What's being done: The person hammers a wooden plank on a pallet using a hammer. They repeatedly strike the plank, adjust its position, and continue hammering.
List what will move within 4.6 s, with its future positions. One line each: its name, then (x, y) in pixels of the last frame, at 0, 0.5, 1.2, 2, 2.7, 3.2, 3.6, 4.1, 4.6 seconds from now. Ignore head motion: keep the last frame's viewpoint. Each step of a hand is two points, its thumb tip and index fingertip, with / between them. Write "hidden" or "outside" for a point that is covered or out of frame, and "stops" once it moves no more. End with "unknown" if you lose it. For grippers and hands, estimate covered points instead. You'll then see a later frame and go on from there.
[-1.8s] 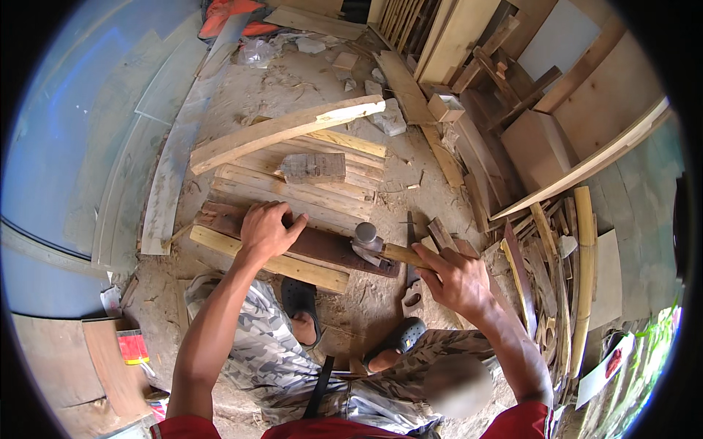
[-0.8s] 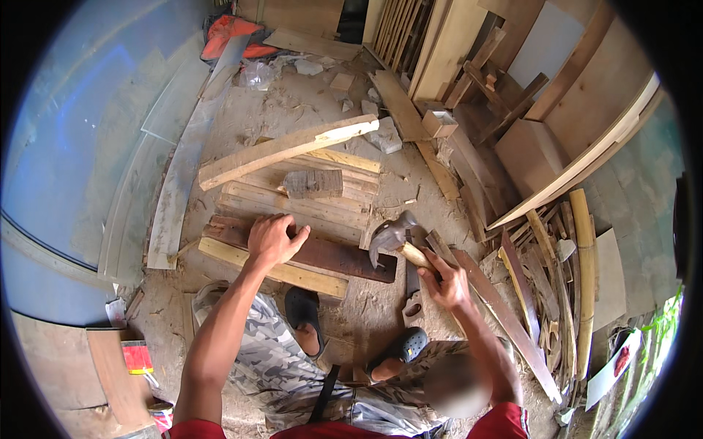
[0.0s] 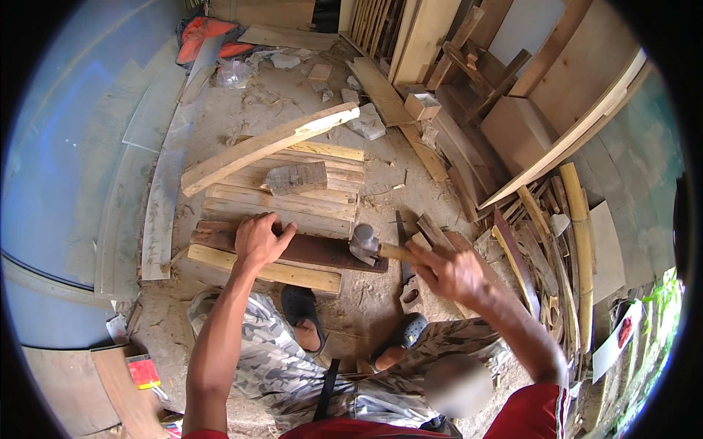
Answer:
claw hammer with wooden handle: (393, 252) (406, 270) (370, 241) (396, 260) (402, 269) (369, 261) (341, 304) (421, 311) (425, 316)
dark reddish-brown wooden plank: (291, 247) (290, 249) (289, 247) (291, 250) (290, 249) (287, 247) (292, 245) (291, 217) (286, 227)
left hand: (294, 226)/(276, 231) (293, 228)/(275, 233) (293, 226)/(275, 230) (289, 228)/(271, 232) (288, 227)/(271, 231) (288, 224)/(271, 231) (297, 256)/(287, 230) (279, 205)/(270, 201) (275, 230)/(260, 212)
right hand: (414, 269)/(409, 245) (405, 276)/(408, 258) (406, 255)/(397, 237) (414, 279)/(411, 254) (401, 280)/(409, 267) (367, 290)/(387, 286) (335, 336)/(350, 318) (404, 333)/(404, 334) (410, 335)/(413, 331)

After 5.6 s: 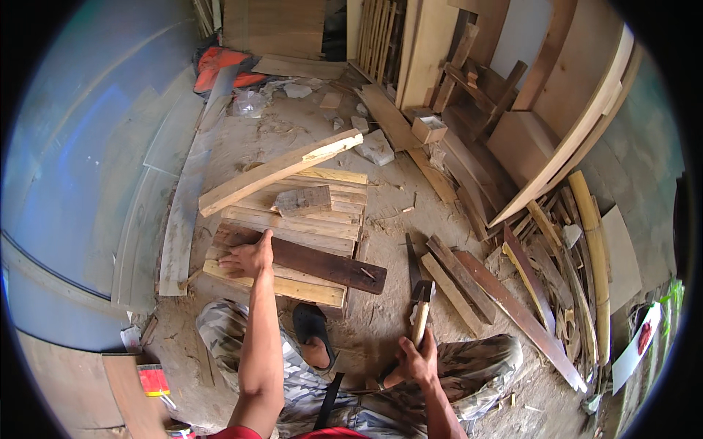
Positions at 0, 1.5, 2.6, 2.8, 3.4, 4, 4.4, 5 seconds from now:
claw hammer with wooden handle: (421, 318) (390, 254) (375, 244) (366, 262) (413, 289) (419, 309) (415, 314) (408, 317)
dark reddish-brown wooden plank: (299, 258) (311, 158) (320, 163) (311, 170) (258, 187) (255, 257) (259, 275) (257, 279)
left hand: (271, 228)/(227, 253) (325, 189)/(316, 173) (334, 194)/(324, 177) (327, 204)/(319, 182) (258, 200)/(270, 181) (222, 238)/(241, 237) (231, 256)/(242, 253) (240, 264)/(248, 272)
right hand: (402, 338)/(410, 330) (371, 279)/(380, 271) (365, 274)/(377, 276) (360, 285)/(369, 294) (399, 307)/(400, 315) (403, 324)/(407, 332) (397, 328)/(401, 336) (391, 328)/(395, 336)

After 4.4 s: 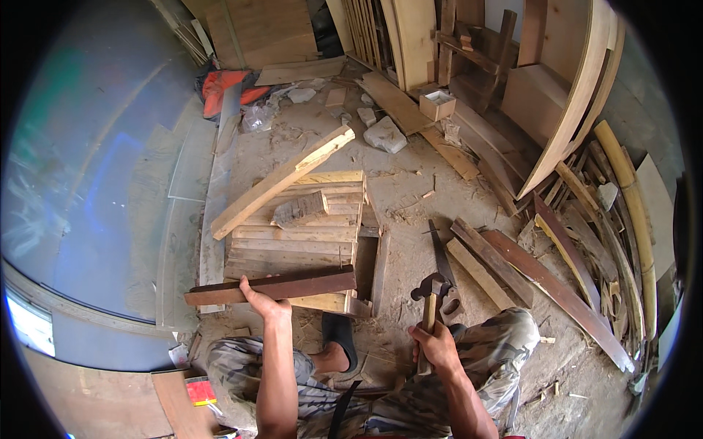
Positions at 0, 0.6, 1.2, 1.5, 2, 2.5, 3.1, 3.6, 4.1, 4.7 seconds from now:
claw hammer with wooden handle: (429, 312) (422, 315) (423, 316) (422, 318) (421, 311) (420, 301) (416, 295) (455, 273) (451, 278) (420, 297)
dark reddish-brown wooden plank: (270, 288) (270, 292) (283, 290) (291, 293) (290, 293) (297, 293) stops
left hand: (239, 274)/(253, 268) (251, 279)/(262, 285) (269, 290)/(267, 290) (275, 294)/(258, 290) (337, 322)/(304, 278) (327, 311)/(329, 274) (324, 309)/(329, 272) (324, 311)/(331, 275) (326, 309)/(334, 274) (326, 306)/(335, 268)
right hand: (410, 328)/(416, 336) (405, 328)/(409, 336) (405, 330)/(410, 339) (405, 330)/(411, 341) (408, 332)/(414, 335) (404, 322)/(411, 325) (401, 325)/(422, 322) (427, 298)/(433, 314) (412, 306)/(417, 319) (407, 327)/(434, 330)

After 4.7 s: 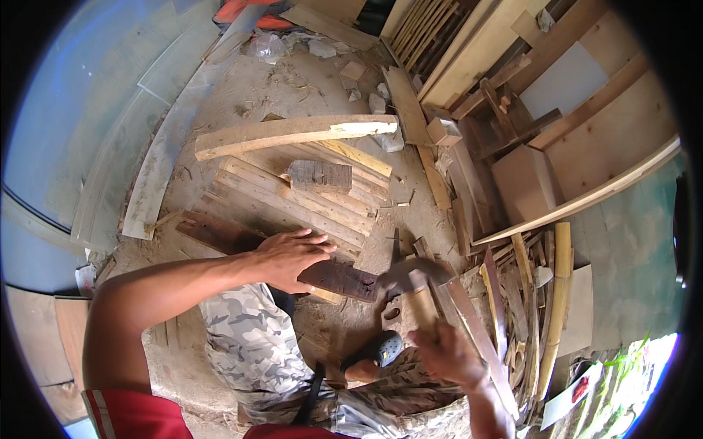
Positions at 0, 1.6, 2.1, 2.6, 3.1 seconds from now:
claw hammer with wooden handle: (424, 307) (405, 327) (394, 326) (396, 331) (398, 334)
dark reddish-brown wooden plank: (277, 260) (281, 243) (298, 213) (300, 215) (290, 210)
left hand: (308, 285)/(328, 248) (314, 265)/(314, 239) (340, 229)/(334, 208) (373, 227)/(370, 224) (331, 187)/(329, 160)
right hand: (412, 331)/(425, 337) (393, 341)/(394, 350) (383, 338)/(383, 346) (385, 344)/(386, 352) (387, 344)/(387, 356)

